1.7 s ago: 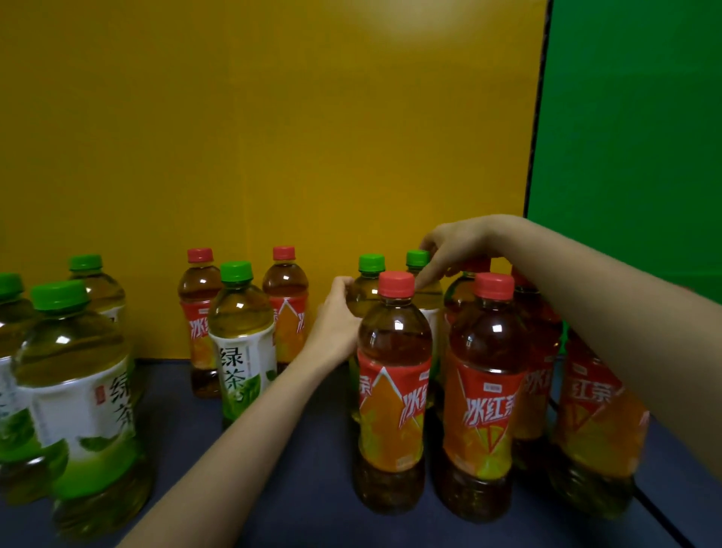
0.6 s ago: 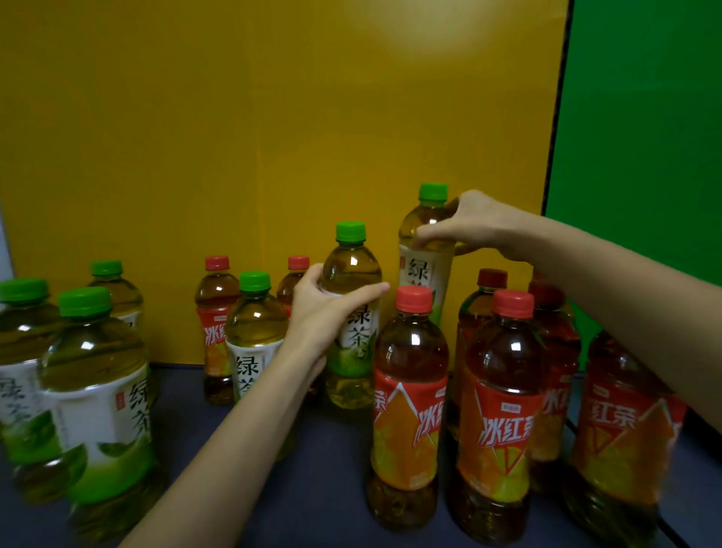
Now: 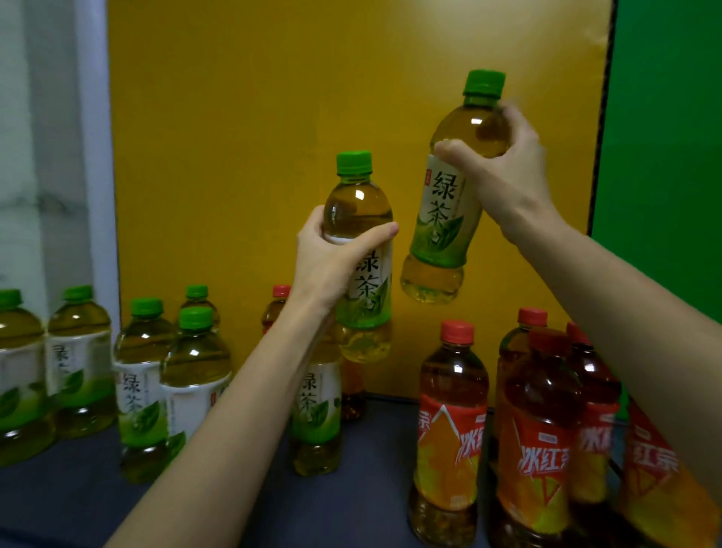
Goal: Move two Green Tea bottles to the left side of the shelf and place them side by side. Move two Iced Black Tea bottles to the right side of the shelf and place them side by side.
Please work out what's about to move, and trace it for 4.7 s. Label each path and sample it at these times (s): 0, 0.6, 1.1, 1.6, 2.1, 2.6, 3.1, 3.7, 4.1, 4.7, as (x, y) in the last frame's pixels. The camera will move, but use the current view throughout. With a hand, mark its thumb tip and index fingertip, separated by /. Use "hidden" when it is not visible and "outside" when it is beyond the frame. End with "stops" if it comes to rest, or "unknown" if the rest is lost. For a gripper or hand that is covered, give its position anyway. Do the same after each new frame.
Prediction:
green tea bottle: (360, 256) (120, 329) (71, 422) (105, 404) (108, 392) stops
green tea bottle: (456, 189) (182, 289) (147, 436) (152, 415) (153, 404) (157, 399) (217, 392) (238, 375) stops
iced black tea bottle: (280, 353) (280, 353) (280, 353) (280, 353) (280, 353) (280, 353) (280, 353) (280, 350) (284, 350) (299, 237)
iced black tea bottle: (349, 357) (349, 357) (349, 357) (349, 357) (349, 357) (349, 357) (349, 357) (351, 353) (354, 354) (362, 240)
left hand: (394, 228)/(367, 208) (135, 284)/(161, 256) (101, 381)/(99, 356) (121, 365)/(126, 335) (118, 360)/(110, 334) (169, 448)/(180, 444) (284, 357)/(262, 329) (306, 337)/(288, 326) (305, 328)/(270, 314) (322, 228)/(282, 203)
right hand: (436, 133)/(476, 95) (233, 212)/(274, 178) (192, 371)/(222, 327) (181, 364)/(231, 330) (176, 356)/(233, 322) (325, 368)/(328, 346) (349, 338)/(366, 318) (333, 337)/(365, 310) (339, 332)/(359, 314) (328, 226)/(380, 190)

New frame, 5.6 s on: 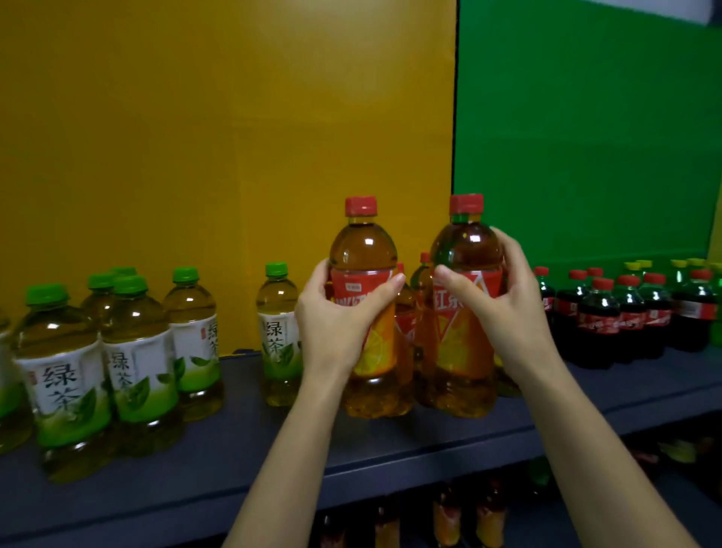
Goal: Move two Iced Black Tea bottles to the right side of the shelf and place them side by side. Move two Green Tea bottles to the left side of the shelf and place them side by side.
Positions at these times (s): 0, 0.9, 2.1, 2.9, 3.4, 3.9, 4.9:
green tea bottle: (63, 382) (63, 382) (63, 382) (63, 382) (63, 382) (63, 382) (211, 353)
green tea bottle: (193, 343) (193, 343) (196, 336) (240, 328) stops
green tea bottle: (281, 334) (281, 334) (287, 331) (289, 322) (279, 323) stops
green tea bottle: (140, 365) (140, 365) (140, 365) (140, 365) (140, 365) (144, 362) (285, 341)
iced black tea bottle: (370, 307) (404, 337) (396, 336) stops
iced black tea bottle: (466, 306) (473, 333) (450, 333) stops
left hand: (405, 279)/(370, 257) (438, 316)/(381, 294) (235, 365)/(180, 330) (262, 354)/(235, 343) (257, 360)/(217, 342) (82, 422)/(24, 388) (234, 391)/(203, 360)
right hand: (436, 271)/(467, 227) (451, 309)/(485, 283) (260, 360)/(296, 327) (272, 349)/(298, 318) (273, 342)/(300, 317) (108, 414)/(160, 356) (264, 389)/(285, 346)

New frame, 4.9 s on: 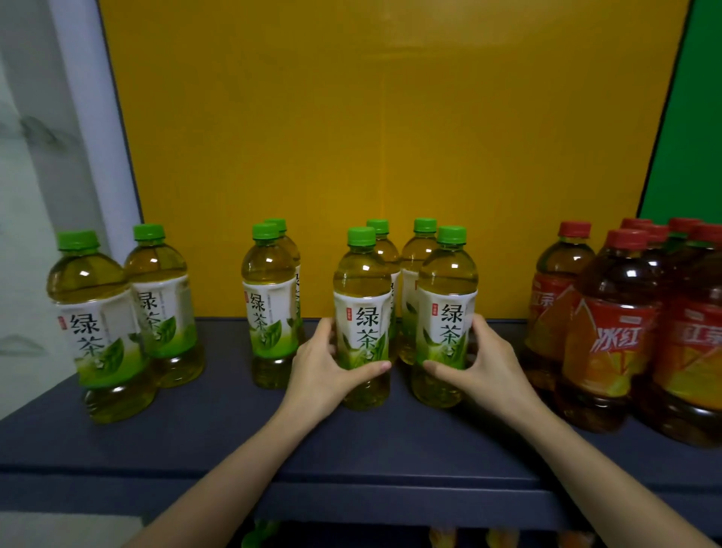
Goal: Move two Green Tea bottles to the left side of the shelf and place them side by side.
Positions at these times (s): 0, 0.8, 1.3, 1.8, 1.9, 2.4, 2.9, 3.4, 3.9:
green tea bottle: (363, 319) (378, 310) stops
green tea bottle: (272, 306) (272, 306) (272, 306) (298, 305) (305, 305) (316, 295) stops
left hand: (391, 366)/(353, 325) (335, 330)/(326, 334) (254, 319)/(241, 309) (298, 327)/(283, 308) (307, 320)/(284, 304) (289, 334)/(266, 305) (294, 337)/(281, 304) (134, 359)/(65, 317) (141, 384)/(116, 345)
right hand: (420, 367)/(443, 322) (438, 333)/(467, 295) (263, 345)/(312, 283) (268, 340)/(316, 298) (274, 339)/(318, 298) (290, 327)/(334, 294) (302, 326)/(342, 295) (186, 338)/(234, 283) (139, 341)/(183, 314)

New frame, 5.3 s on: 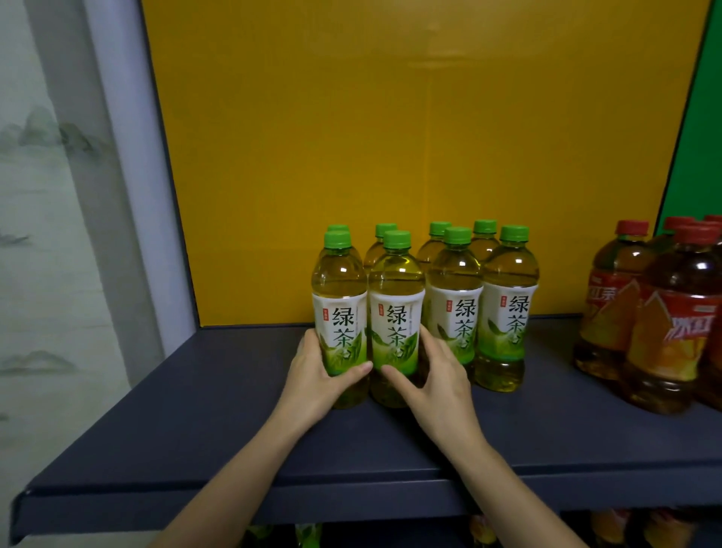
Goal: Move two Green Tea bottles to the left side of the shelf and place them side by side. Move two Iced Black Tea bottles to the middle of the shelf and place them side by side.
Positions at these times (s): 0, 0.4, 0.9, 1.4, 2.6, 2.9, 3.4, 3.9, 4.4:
iced black tea bottle: (672, 319) (672, 319) (672, 319) (672, 319) (600, 302) (588, 292) stops
iced black tea bottle: (615, 299) (615, 299) (615, 299) (615, 299) (540, 292) (536, 291) (536, 289) (546, 288) (542, 288)
left hand: (368, 364)/(339, 329) (366, 354)/(340, 324) (431, 373)/(429, 372) (614, 367)/(599, 339) (563, 327)/(521, 302) (564, 324)/(514, 306) (566, 321)/(517, 298) (582, 326)/(526, 290) outside/(644, 302)
right hand: (382, 366)/(410, 316) (385, 360)/(411, 317) (475, 369)/(471, 348) (694, 364)/outside (589, 339)/(618, 301) (573, 323)/(610, 294) (570, 321)/(607, 292) (580, 333)/(610, 296) outside

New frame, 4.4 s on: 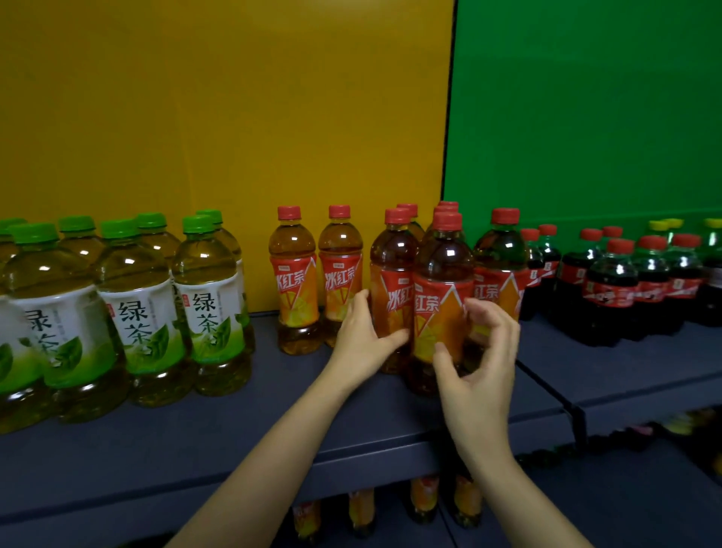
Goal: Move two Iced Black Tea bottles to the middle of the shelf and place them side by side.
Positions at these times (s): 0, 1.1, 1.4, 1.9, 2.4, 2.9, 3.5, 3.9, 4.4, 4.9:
iced black tea bottle: (441, 303) (362, 295) (350, 297) (346, 294) stops
iced black tea bottle: (395, 290) (296, 303) (294, 300) stops
iced black tea bottle: (406, 273) (406, 273) (406, 273) (406, 273) (406, 273) (406, 273) (397, 275) (388, 276) stops
iced black tea bottle: (443, 282) (443, 282) (443, 282) (443, 282) (443, 282) (443, 282) (442, 285) (431, 285) (437, 275) (428, 272)
left hand: (418, 330)/(377, 288) (320, 336)/(294, 302) (318, 337)/(291, 303) (317, 339)/(282, 302) (307, 334)/(292, 291) (414, 308)/(381, 274) (413, 305)/(379, 282) (400, 310)/(367, 283) (404, 305)/(360, 282) (404, 302)/(360, 278)
right hand: (435, 341)/(460, 300) (330, 331)/(366, 290) (322, 337)/(353, 294) (325, 334)/(358, 294) (380, 326)/(397, 294) (428, 331)/(461, 282) (422, 313)/(458, 276) (410, 312)/(432, 283) (411, 294)/(442, 270) (407, 304)/(445, 268)

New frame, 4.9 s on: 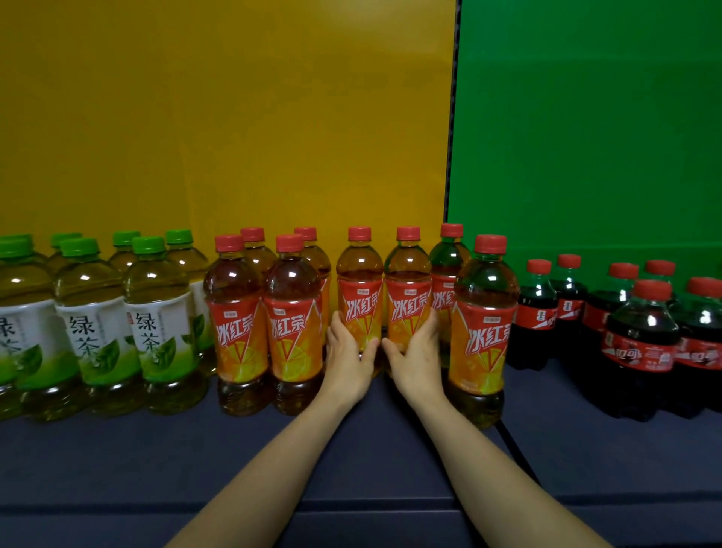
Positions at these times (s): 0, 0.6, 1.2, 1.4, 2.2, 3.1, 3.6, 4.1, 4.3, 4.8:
iced black tea bottle: (483, 330) (483, 330) (483, 330) (483, 330) (535, 326) (566, 335) (561, 335) (453, 329) (419, 330) (417, 326)
iced black tea bottle: (449, 296) (449, 296) (449, 296) (449, 296) (449, 299) (448, 300) (471, 308) (369, 332) (358, 329) (358, 326)
left hand: (376, 336)/(333, 305) (376, 334)/(332, 303) (374, 349)/(334, 309) (375, 361)/(366, 319) (480, 343)/(430, 301) (467, 320)/(420, 298) (484, 331)/(443, 303) (392, 360)/(345, 327) (382, 360)/(332, 328) (377, 379)/(340, 347)
right hand: (381, 338)/(430, 301) (383, 338)/(430, 303) (382, 356)/(432, 313) (402, 389)/(422, 329) (487, 349)/(517, 310) (512, 360)/(547, 323) (509, 361)/(540, 320) (411, 360)/(432, 310) (384, 359)/(406, 314) (404, 376)/(424, 334)

